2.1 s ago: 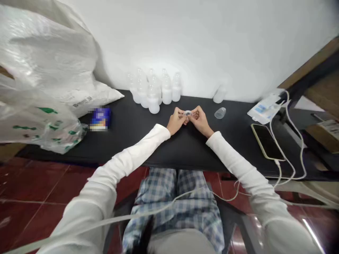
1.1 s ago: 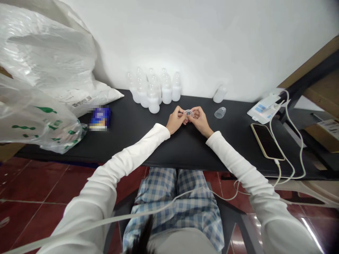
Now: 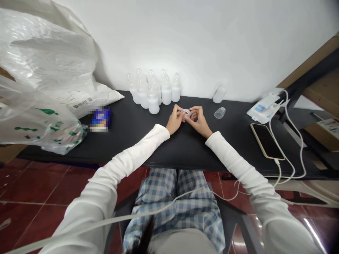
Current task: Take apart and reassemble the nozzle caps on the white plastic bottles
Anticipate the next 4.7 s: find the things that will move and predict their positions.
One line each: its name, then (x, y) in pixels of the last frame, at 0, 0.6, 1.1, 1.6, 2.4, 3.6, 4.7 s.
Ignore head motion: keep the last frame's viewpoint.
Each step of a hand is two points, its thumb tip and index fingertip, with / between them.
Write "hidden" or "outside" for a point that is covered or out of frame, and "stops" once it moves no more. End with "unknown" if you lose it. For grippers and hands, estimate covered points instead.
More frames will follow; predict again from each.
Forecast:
white plastic bottle: (219, 95) (219, 95) (219, 95) (205, 101) (179, 112) (175, 116) (174, 116)
white screw collar ring: (187, 112) (185, 115) (204, 107) (230, 106) (206, 104) (188, 116) (186, 118)
clear pointed nozzle: (189, 114) (189, 115) (209, 107) (210, 106) (211, 104) (193, 116) (191, 119)
left hand: (187, 112)/(182, 112) (186, 115)/(183, 111) (195, 110)/(196, 108) unknown
right hand: (184, 117)/(191, 111) (187, 114)/(187, 113) (211, 101)/(211, 107) (230, 97)/(229, 101) (213, 101)/(211, 104) (189, 117)/(192, 118) (187, 123)/(186, 114)

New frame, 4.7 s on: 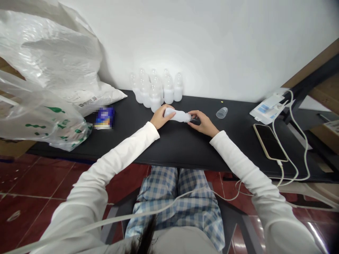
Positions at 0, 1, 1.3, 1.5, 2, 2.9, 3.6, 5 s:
white plastic bottle: (176, 115) (179, 114) (178, 114) (177, 114) (180, 115) (175, 108) (181, 116) (173, 106)
white screw collar ring: (188, 118) (192, 115) (192, 117) (191, 118) (195, 118) (189, 107) (194, 115) (173, 98)
clear pointed nozzle: (193, 119) (197, 116) (197, 118) (196, 120) (200, 120) (194, 107) (198, 114) (173, 92)
clear dome cap: (222, 113) (222, 113) (222, 113) (222, 113) (222, 113) (205, 107) (199, 113) (173, 92)
left hand: (176, 113)/(174, 110) (176, 116)/(177, 115) (174, 117)/(174, 116) (174, 116)/(172, 106) (178, 118)/(178, 106) (174, 113)/(171, 102) (184, 121)/(179, 116) (177, 112)/(169, 109)
right hand: (189, 123)/(188, 114) (190, 119)/(190, 117) (189, 123)/(190, 116) (188, 125)/(190, 115) (191, 123)/(194, 118) (211, 102)/(208, 103) (202, 106)/(201, 113) (191, 113)/(192, 108)

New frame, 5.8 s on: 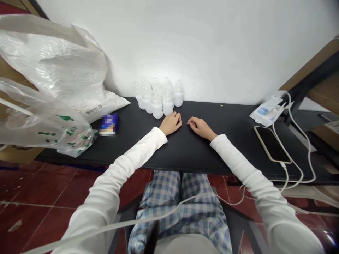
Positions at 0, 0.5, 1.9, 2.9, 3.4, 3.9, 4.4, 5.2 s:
white plastic bottle: (168, 107) (168, 107) (168, 107) (183, 106) (192, 113) (192, 117) (186, 113) (186, 111)
white screw collar ring: (168, 98) (168, 98) (168, 98) (183, 98) (204, 111) (204, 119) (198, 113) (197, 111)
clear pointed nozzle: (168, 92) (168, 92) (168, 92) (184, 93) (209, 111) (206, 112) (204, 113) (203, 111)
clear dome cap: (168, 92) (168, 92) (168, 92) (184, 92) (210, 111) (208, 119) (204, 113) (204, 111)
left hand: (181, 121)/(180, 121) (181, 120)/(180, 121) (175, 116)/(170, 102) (185, 114)/(181, 105) (189, 118)/(190, 106) (189, 115)/(185, 112) (179, 102)/(180, 113) (177, 103)/(178, 112)
right hand: (190, 124)/(188, 125) (191, 124)/(188, 125) (190, 125)/(189, 125) (201, 108)/(196, 105) (214, 103)/(205, 114) (209, 106)/(207, 117) (200, 116)/(200, 109) (200, 116)/(199, 107)

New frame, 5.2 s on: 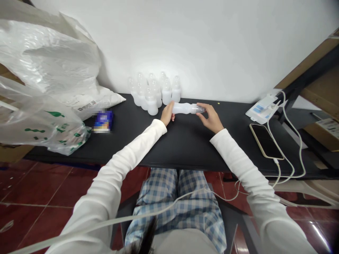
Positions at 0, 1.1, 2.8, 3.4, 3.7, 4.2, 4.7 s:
white plastic bottle: (183, 108) (190, 100) (189, 95) stops
white screw collar ring: (194, 109) (198, 115) (184, 114) (188, 117) (185, 114) (184, 116) (186, 120)
clear pointed nozzle: (200, 109) (200, 113) (189, 115) (191, 117) (189, 116) (187, 117) (189, 122)
clear dome cap: (201, 109) (200, 113) (190, 116) (193, 117) (191, 116) (189, 117) (190, 123)
left hand: (174, 100)/(175, 109) (191, 106)/(186, 103) (186, 107)/(180, 116) (188, 115)/(185, 118) (187, 113)/(181, 117) (186, 112)/(179, 117) (186, 118)/(185, 117)
right hand: (197, 113)/(196, 105) (194, 115)/(197, 112) (188, 120)/(183, 117) (192, 115)/(190, 111) (189, 116)/(188, 115) (191, 119)/(184, 116) (187, 118)/(188, 114)

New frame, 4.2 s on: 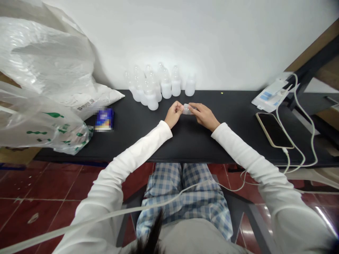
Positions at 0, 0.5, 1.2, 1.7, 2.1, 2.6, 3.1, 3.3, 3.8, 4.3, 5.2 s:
white screw collar ring: (185, 109) (187, 113) (191, 112) (183, 110) (175, 108) (184, 109) (189, 109) (186, 112) (177, 106) (175, 105) (175, 105)
clear pointed nozzle: (189, 109) (191, 115) (189, 112) (188, 109) (179, 107) (190, 109) (193, 109) (191, 113) (191, 108) (194, 102) (194, 102)
clear dome cap: (191, 109) (192, 116) (194, 114) (191, 109) (203, 99) (207, 111) (212, 107) stops
nozzle top with collar and clear cap: (149, 88) (149, 88) (149, 88) (149, 88) (149, 88) (149, 88) (149, 88) (149, 88) (149, 88) (149, 88) (154, 82)
left hand: (187, 104)/(180, 110) (187, 111)/(187, 110) (192, 111)/(186, 116) (184, 104)/(180, 112) (173, 102)/(174, 106) (183, 102)/(180, 111) (190, 107)/(184, 110) (188, 107)/(183, 107) (177, 104)/(174, 103) (175, 110)/(174, 106) (160, 104)/(149, 97)
right hand: (193, 112)/(185, 109) (189, 111)/(190, 106) (193, 106)/(193, 115) (186, 115)/(182, 109) (200, 105)/(196, 99) (202, 104)/(206, 97) (191, 113)/(191, 109) (189, 114)/(190, 111) (194, 110)/(189, 107) (208, 106)/(207, 98) (194, 102)/(196, 93)

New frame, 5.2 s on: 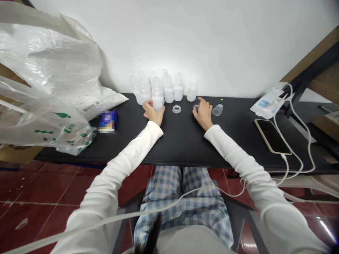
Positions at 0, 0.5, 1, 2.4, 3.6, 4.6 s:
white plastic bottle: (158, 101) (179, 109) (176, 113) (181, 97) (195, 92) (201, 93)
nozzle top with collar and clear cap: (157, 87) (198, 107) (192, 112) (214, 107) (230, 101) (215, 103)
left hand: (162, 108)/(152, 102) (177, 115)/(180, 104) (167, 100)/(173, 111) (183, 105)/(178, 96) (196, 100)/(191, 92) (203, 107)/(201, 107)
right hand: (195, 108)/(197, 98) (208, 97)/(191, 106) (189, 109)/(190, 109) (220, 96)/(211, 105) (243, 87)/(230, 98) (217, 95)/(216, 102)

